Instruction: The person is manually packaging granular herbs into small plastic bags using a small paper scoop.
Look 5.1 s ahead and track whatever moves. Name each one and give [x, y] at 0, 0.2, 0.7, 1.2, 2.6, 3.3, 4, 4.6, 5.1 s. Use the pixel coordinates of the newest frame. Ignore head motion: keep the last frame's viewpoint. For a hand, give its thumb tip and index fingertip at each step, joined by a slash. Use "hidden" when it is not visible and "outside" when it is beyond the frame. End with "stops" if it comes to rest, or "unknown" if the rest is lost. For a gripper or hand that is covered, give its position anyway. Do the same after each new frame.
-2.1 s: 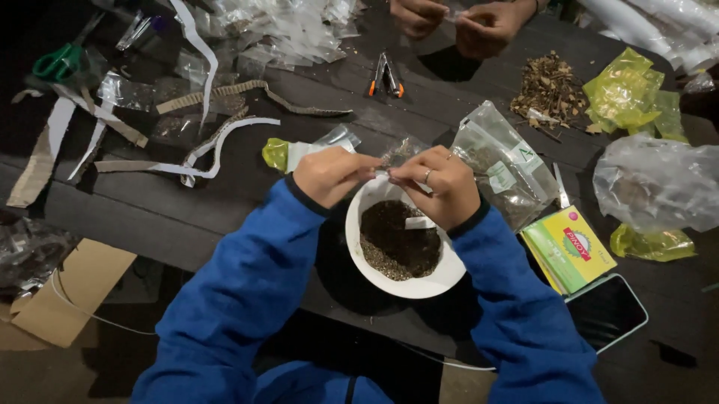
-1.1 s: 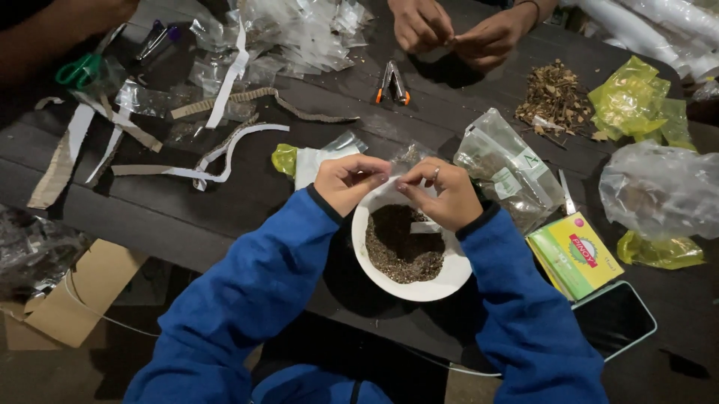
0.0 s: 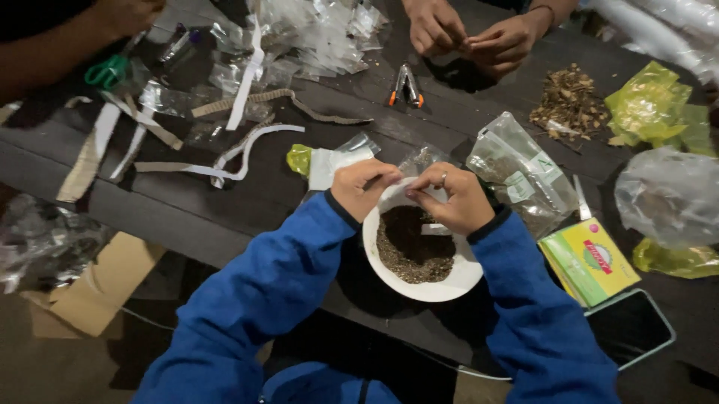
small white paper scoop: [436, 229] [436, 229] [436, 229] [436, 229] [434, 237] [428, 229] [416, 234] [413, 233] [428, 218]
small clear plastic bag: [404, 184] [404, 185] [408, 186] [408, 183] [399, 178] [403, 177] [405, 176] [403, 170] [402, 168]
left hand: [397, 170]/[400, 172] [400, 173]/[401, 174] [405, 181]/[404, 180] [404, 182]/[406, 181] [405, 176]/[399, 165] [405, 176]/[400, 166] [405, 181]/[408, 171] [399, 174]/[395, 163] [399, 170]/[394, 157]
right hand: [408, 193]/[411, 187] [408, 194]/[411, 189] [409, 193]/[411, 186] [409, 188]/[411, 185] [456, 240]/[453, 230] [446, 235]/[447, 226] [429, 229]/[437, 232] [434, 237]/[423, 225] [442, 220]/[432, 209]

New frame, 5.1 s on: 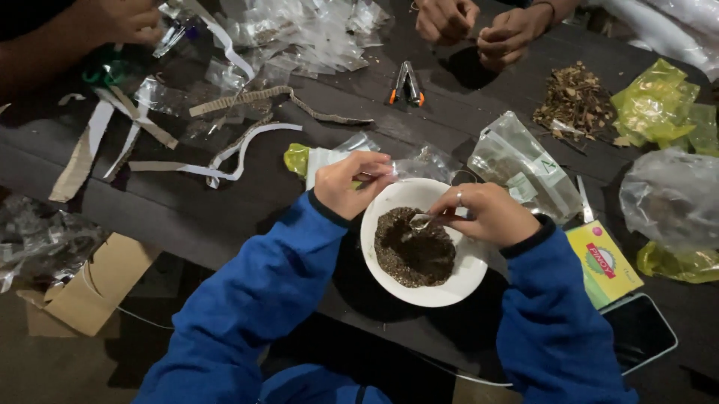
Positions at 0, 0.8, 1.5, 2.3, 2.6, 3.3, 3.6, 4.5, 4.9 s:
small white paper scoop: [424, 221] [402, 243] [433, 190] [427, 181] [423, 177] [439, 211] [411, 240] [429, 182] [430, 177]
small clear plastic bag: [398, 169] [383, 168] [394, 178] [402, 182] [403, 183] [403, 178] [402, 180] [406, 188] [408, 190]
left hand: [395, 172]/[389, 158] [385, 172]/[382, 155] [393, 177]/[387, 157] [402, 187]/[399, 168] [404, 194]/[402, 165] [402, 184]/[388, 144] [400, 185]/[387, 147] [407, 194]/[395, 159] [409, 202]/[402, 162]
right hand: [439, 223]/[428, 211] [417, 245]/[421, 237] [442, 194]/[435, 187] [448, 180]/[439, 181] [462, 176]/[446, 177] [465, 212]/[450, 201] [423, 242]/[423, 240] [455, 177]/[443, 176] [463, 168]/[448, 176]

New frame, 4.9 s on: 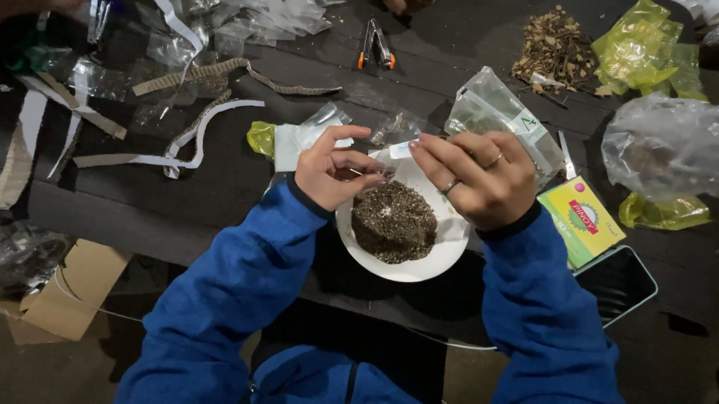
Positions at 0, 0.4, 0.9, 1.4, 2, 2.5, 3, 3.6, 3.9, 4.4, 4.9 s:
small white paper scoop: [398, 151] [410, 143] [409, 204] [398, 205] stops
small clear plastic bag: [380, 166] [379, 169] [372, 163] [386, 173] [388, 175] [386, 180] [385, 180] [383, 188] [387, 180] [385, 188] [376, 182]
left hand: [382, 178]/[371, 136] [381, 179]/[366, 134] [370, 157]/[364, 131] [385, 172]/[388, 155] [383, 176]/[382, 157] stops
right hand: [432, 138]/[417, 148] [435, 139]/[428, 144] [431, 200]/[422, 193] [396, 181]/[403, 179] [400, 171]/[406, 176] [397, 173]/[403, 175] [395, 172]/[393, 175] [392, 175]/[402, 178] [395, 172]/[395, 171] [392, 174]/[394, 177] [381, 185]/[388, 164]

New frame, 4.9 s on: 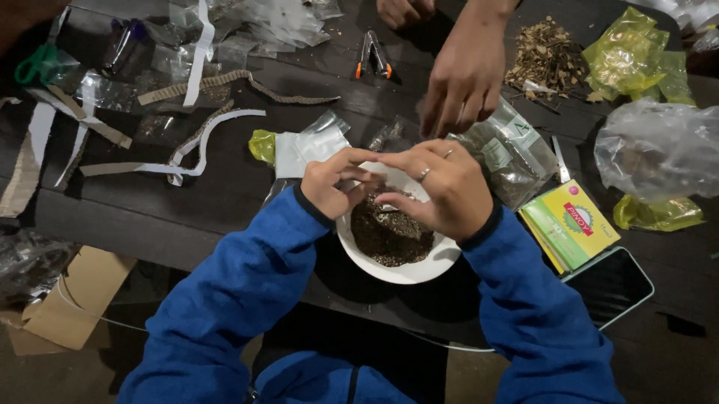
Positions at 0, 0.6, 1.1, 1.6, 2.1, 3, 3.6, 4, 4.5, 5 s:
small clear plastic bag: [375, 183] [384, 180] [385, 175] stops
right hand: [380, 185]/[387, 165] [383, 183]/[390, 179] stops

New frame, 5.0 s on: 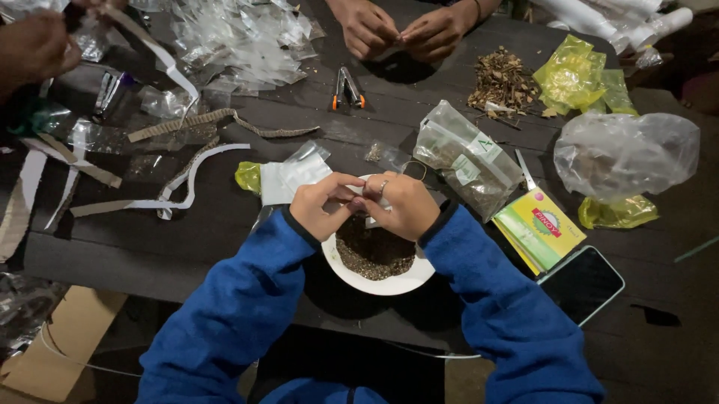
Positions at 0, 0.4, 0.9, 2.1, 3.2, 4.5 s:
small clear plastic bag: [359, 191] [363, 190] [361, 193] [366, 190] [398, 145] [396, 151]
small clear plastic bag: hidden hidden hidden hidden [312, 165] [350, 178]
left hand: [365, 201]/[365, 183] [355, 196]/[359, 181] [362, 201]/[359, 183] [365, 202]/[356, 175] [317, 182]/[306, 155] [342, 177]/[340, 173]
right hand: [363, 203]/[370, 200] [363, 193]/[365, 189] [363, 188]/[363, 186] [378, 174]/[377, 178] [409, 162]/[400, 149] [362, 185]/[360, 183]

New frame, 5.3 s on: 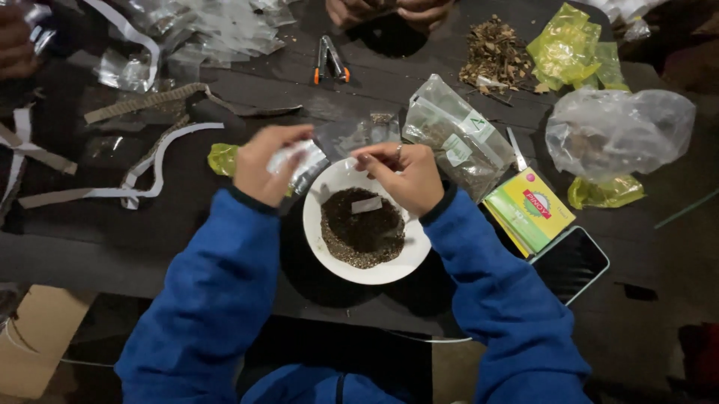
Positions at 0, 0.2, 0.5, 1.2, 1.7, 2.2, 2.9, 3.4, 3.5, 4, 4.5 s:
small white paper scoop: [366, 204] [366, 204] [366, 204] [366, 204] [365, 206] [362, 210] [359, 209] [354, 224] [353, 228] [363, 199] [367, 173]
small clear plastic bag: [340, 141] [341, 160] [339, 171] [339, 179] [338, 184] [331, 176] [328, 176] [325, 173] [329, 174] [330, 165] [329, 168]
left hand: [307, 145]/[311, 129] [333, 157]/[333, 151] [333, 160]/[337, 163] [339, 166]/[335, 173] [348, 178]/[340, 177] [344, 170]/[337, 168] [336, 170]/[339, 168] [341, 173]/[331, 158] stops
right hand: [362, 158]/[354, 155] [354, 169]/[349, 167] [345, 187]/[344, 184] [345, 192]/[347, 177] [384, 206]/[390, 196] [370, 214]/[378, 201] [380, 203]/[381, 199] [376, 226]/[373, 218] [373, 229]/[370, 221] [375, 199]/[366, 193] [383, 176]/[371, 169]

